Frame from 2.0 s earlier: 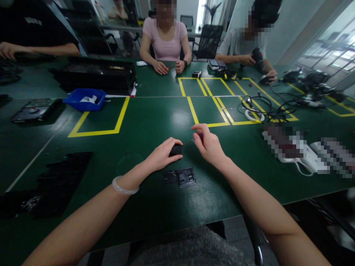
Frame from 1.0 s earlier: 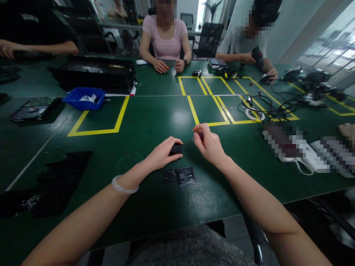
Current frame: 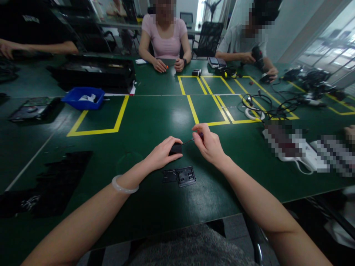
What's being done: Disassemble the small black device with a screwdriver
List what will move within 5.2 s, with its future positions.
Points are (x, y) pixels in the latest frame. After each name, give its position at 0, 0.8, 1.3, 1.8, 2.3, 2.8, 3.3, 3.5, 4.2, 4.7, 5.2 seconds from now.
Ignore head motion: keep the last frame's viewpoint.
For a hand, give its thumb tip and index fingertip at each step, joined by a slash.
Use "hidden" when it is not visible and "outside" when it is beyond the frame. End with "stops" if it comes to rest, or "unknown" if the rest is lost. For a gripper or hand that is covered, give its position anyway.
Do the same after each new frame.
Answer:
small screwdriver: (195, 138) (194, 138) (194, 138) (194, 138) (194, 138) (194, 138) (194, 138) (194, 138) (194, 137) (189, 133) (189, 133)
left hand: (182, 155)/(182, 146) (182, 155)/(182, 145) (182, 154)/(182, 145) (182, 155)/(182, 145) (181, 155)/(180, 137) (181, 155)/(182, 142) stops
right hand: (194, 134)/(192, 131) (194, 134)/(192, 131) (192, 134)/(193, 135) (193, 134)/(194, 135) (194, 134)/(192, 131) (194, 133)/(192, 131) (192, 133)/(192, 134) (194, 133)/(192, 132) (191, 132)/(191, 132) (186, 129)/(185, 130) (185, 128)/(183, 129)

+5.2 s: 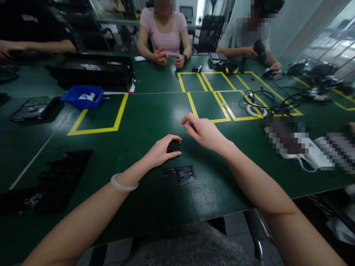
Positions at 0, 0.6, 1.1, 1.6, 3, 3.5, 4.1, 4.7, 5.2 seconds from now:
right hand: (185, 126)/(182, 126) (184, 127)/(185, 130) (186, 126)/(184, 126) (187, 125)/(183, 124) (184, 127)/(186, 131) (186, 127)/(185, 128) (186, 129)/(185, 128) (185, 128)/(187, 132) (188, 127)/(184, 125)

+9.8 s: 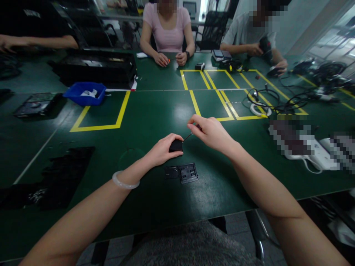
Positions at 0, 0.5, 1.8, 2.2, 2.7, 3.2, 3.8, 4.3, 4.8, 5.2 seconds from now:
small screwdriver: (192, 132) (192, 131) (192, 131) (192, 131) (192, 131) (193, 131) (193, 131) (193, 132) (199, 135) (200, 136)
right hand: (188, 126)/(189, 128) (190, 127)/(187, 127) (190, 127)/(186, 125) (190, 127)/(186, 125) (189, 127)/(187, 126) (189, 127)/(187, 127) (188, 127)/(188, 127) (190, 125)/(192, 126) (198, 129)/(199, 128) (201, 130)/(200, 130)

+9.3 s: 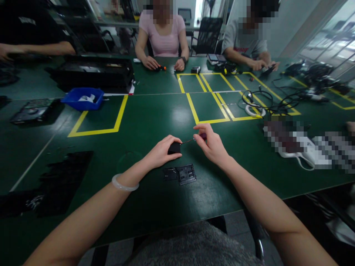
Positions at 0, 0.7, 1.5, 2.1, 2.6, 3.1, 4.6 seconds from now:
right hand: (195, 136)/(194, 131) (197, 136)/(194, 133) (196, 135)/(195, 132) (195, 135)/(197, 135) (195, 134)/(197, 138) (197, 133)/(196, 132) (195, 135)/(197, 137)

